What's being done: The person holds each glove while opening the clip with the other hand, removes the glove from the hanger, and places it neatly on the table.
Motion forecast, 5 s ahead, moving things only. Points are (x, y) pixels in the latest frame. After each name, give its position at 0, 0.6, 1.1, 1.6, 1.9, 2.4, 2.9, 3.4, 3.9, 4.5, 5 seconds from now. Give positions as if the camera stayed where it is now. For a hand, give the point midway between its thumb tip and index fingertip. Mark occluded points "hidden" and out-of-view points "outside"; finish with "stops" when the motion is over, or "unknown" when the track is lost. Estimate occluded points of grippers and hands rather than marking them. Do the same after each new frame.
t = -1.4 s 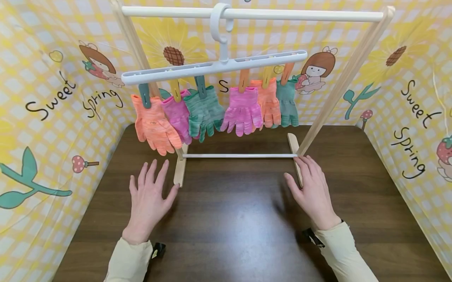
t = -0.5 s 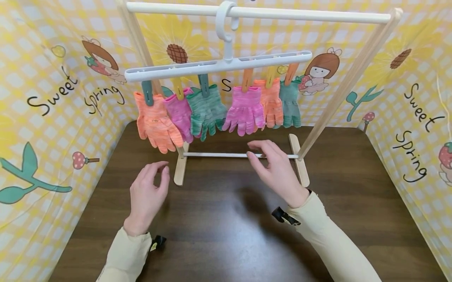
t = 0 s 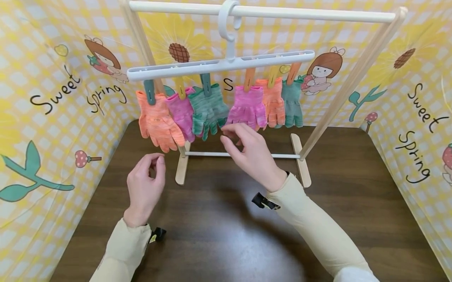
orange knit glove: (160, 121) (160, 121) (161, 122) (161, 130) (163, 134) (168, 140) (168, 144) (167, 151) (163, 158) (156, 165) (153, 173)
left hand: (155, 158) (137, 131) (138, 112) (142, 112) (142, 115) (145, 120) (146, 124) (147, 131) (144, 142) (141, 147) (141, 153)
right hand: (215, 135) (189, 122) (169, 110) (151, 98) (146, 93) (141, 96) (143, 97) (142, 96) (144, 97) (151, 102) (170, 112)

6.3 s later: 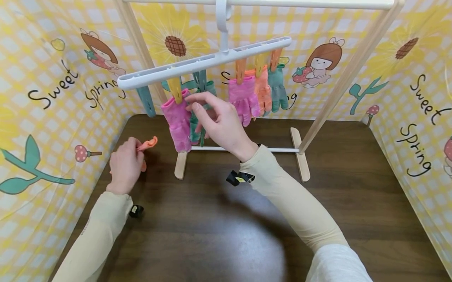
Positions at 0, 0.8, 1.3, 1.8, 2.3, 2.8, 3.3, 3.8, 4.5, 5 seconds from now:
orange knit glove: (145, 149) (146, 156) (140, 160) (122, 169) stops
pink knit glove: (177, 121) (177, 121) (177, 121) (177, 121) (177, 121) (160, 109) (159, 116) (159, 123) (163, 129) (165, 129)
left hand: (134, 148) (146, 162) (151, 170) (154, 151) (156, 117) (166, 107) (158, 108) (158, 109) (162, 109) (164, 112)
right hand: (182, 106) (181, 110) (182, 109) (180, 98) (171, 86) (169, 86) (172, 88) (167, 80) (162, 80) (163, 82)

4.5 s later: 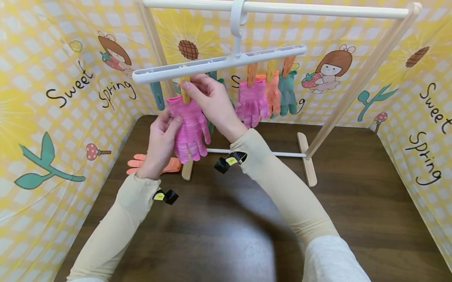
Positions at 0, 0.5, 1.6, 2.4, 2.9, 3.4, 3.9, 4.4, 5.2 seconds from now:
pink knit glove: (189, 128) (190, 129) (195, 148) (199, 153) (223, 155) (223, 172) (221, 170) (220, 168) (218, 170)
left hand: (175, 110) (177, 114) (184, 139) (189, 148) (210, 159) (223, 179) (219, 177) (219, 175) (212, 161)
right hand: (177, 83) (178, 84) (181, 86) (202, 102) (231, 116) (238, 123) (242, 125) (245, 126) (243, 121)

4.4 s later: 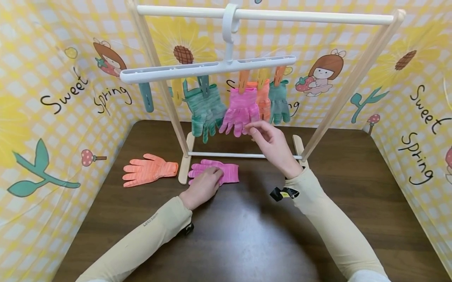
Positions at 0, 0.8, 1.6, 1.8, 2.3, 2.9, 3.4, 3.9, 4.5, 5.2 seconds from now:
green knit glove: (206, 111) (206, 111) (206, 111) (206, 111) (204, 110) (207, 114) (208, 116) (211, 121) (210, 135) (214, 143)
left hand: (215, 178) (208, 164) (188, 140) (186, 133) (194, 111) (198, 109) (199, 112) (198, 115) (198, 129) (202, 138)
right hand: (240, 130) (238, 124) (228, 112) (226, 107) (208, 85) (196, 81) (195, 81) (197, 83) stops

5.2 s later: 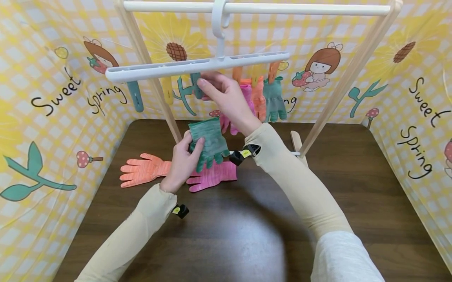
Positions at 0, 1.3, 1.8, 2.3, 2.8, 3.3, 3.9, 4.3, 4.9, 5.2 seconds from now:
green knit glove: (209, 143) (240, 140) (255, 142) (281, 157) (278, 175) (274, 169) (274, 169) (271, 171) stops
left hand: (198, 137) (228, 146) (242, 148) (265, 162) (276, 183) (270, 181) (272, 182) (269, 173) (248, 151) (231, 131)
right hand: (192, 80) (267, 128) (289, 138) (297, 146) (301, 150) (301, 153) (299, 154) (296, 152) (285, 138) (277, 130)

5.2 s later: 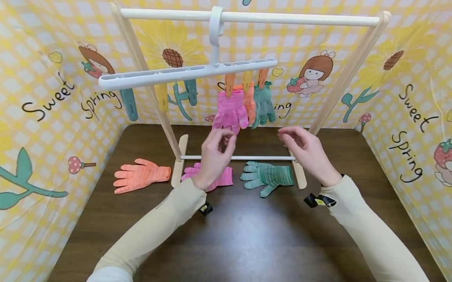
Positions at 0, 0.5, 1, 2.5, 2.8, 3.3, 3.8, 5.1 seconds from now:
pink knit glove: (231, 111) (231, 111) (236, 114) (231, 125) (232, 127) (231, 138) (223, 153) (219, 167)
left hand: (227, 136) (214, 109) (222, 109) (217, 116) (219, 118) (218, 131) (213, 147) (210, 167)
right hand: (272, 135) (255, 114) (238, 93) (220, 83) (223, 82) (228, 81) (231, 81) (249, 108)

